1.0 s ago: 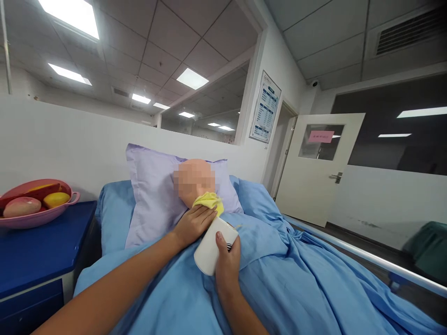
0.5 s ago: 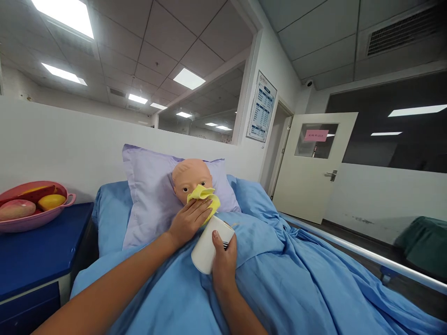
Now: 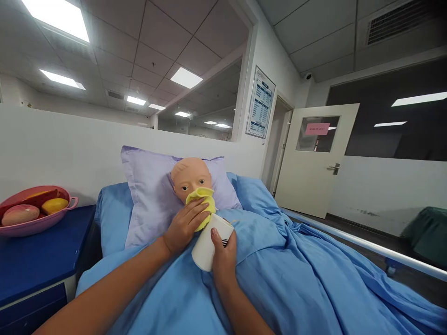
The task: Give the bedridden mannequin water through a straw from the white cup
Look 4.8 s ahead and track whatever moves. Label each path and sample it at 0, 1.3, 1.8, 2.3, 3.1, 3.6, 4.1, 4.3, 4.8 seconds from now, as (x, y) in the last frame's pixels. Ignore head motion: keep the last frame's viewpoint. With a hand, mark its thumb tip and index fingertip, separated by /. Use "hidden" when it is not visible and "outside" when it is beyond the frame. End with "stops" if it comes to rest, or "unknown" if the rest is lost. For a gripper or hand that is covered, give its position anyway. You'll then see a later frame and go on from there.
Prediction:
yellow cloth: (203, 203) (171, 235) (169, 239) stops
white cup with straw: (212, 242) (199, 251) (196, 253) (197, 252) (203, 244) (201, 247) stops
left hand: (202, 221)/(213, 213) (164, 233)/(168, 227) (164, 238)/(168, 231) stops
right hand: (215, 226)/(221, 221) (194, 240)/(203, 222) (190, 240)/(196, 225) (193, 235)/(199, 224) (201, 229)/(206, 219) (198, 231)/(204, 220) (195, 233)/(200, 222) stops

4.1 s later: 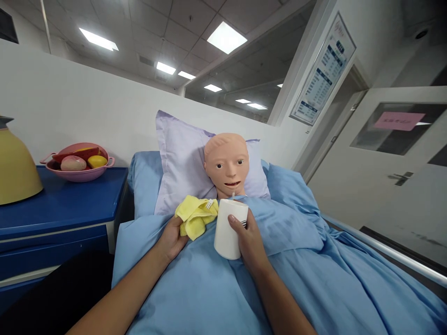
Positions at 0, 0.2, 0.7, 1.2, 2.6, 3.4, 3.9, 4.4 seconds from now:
yellow cloth: (197, 214) (197, 215) (196, 214) (196, 215) (234, 198) (235, 191) (236, 190) (239, 182)
white cup with straw: (230, 229) (230, 229) (230, 229) (231, 229) (247, 225) stops
left hand: (191, 213)/(195, 205) (191, 213)/(195, 205) (191, 212)/(195, 205) (191, 212)/(196, 205) (230, 208)/(234, 201) (234, 204)/(245, 198) (235, 203)/(242, 198) (239, 197)/(247, 192)
right hand: (229, 214)/(232, 203) (229, 213)/(231, 203) (229, 213)/(231, 203) (230, 213)/(231, 203) (256, 210)/(256, 206) stops

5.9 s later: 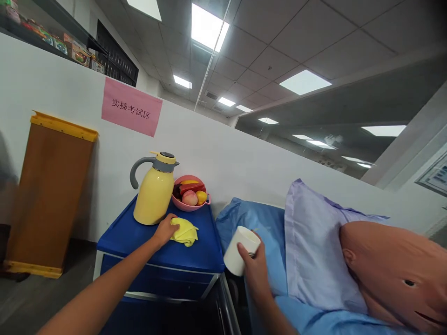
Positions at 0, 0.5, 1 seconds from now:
white cup with straw: (241, 250) (211, 223) (210, 222)
right hand: (242, 243)/(252, 232) (207, 218)/(222, 211) (205, 218)/(219, 212)

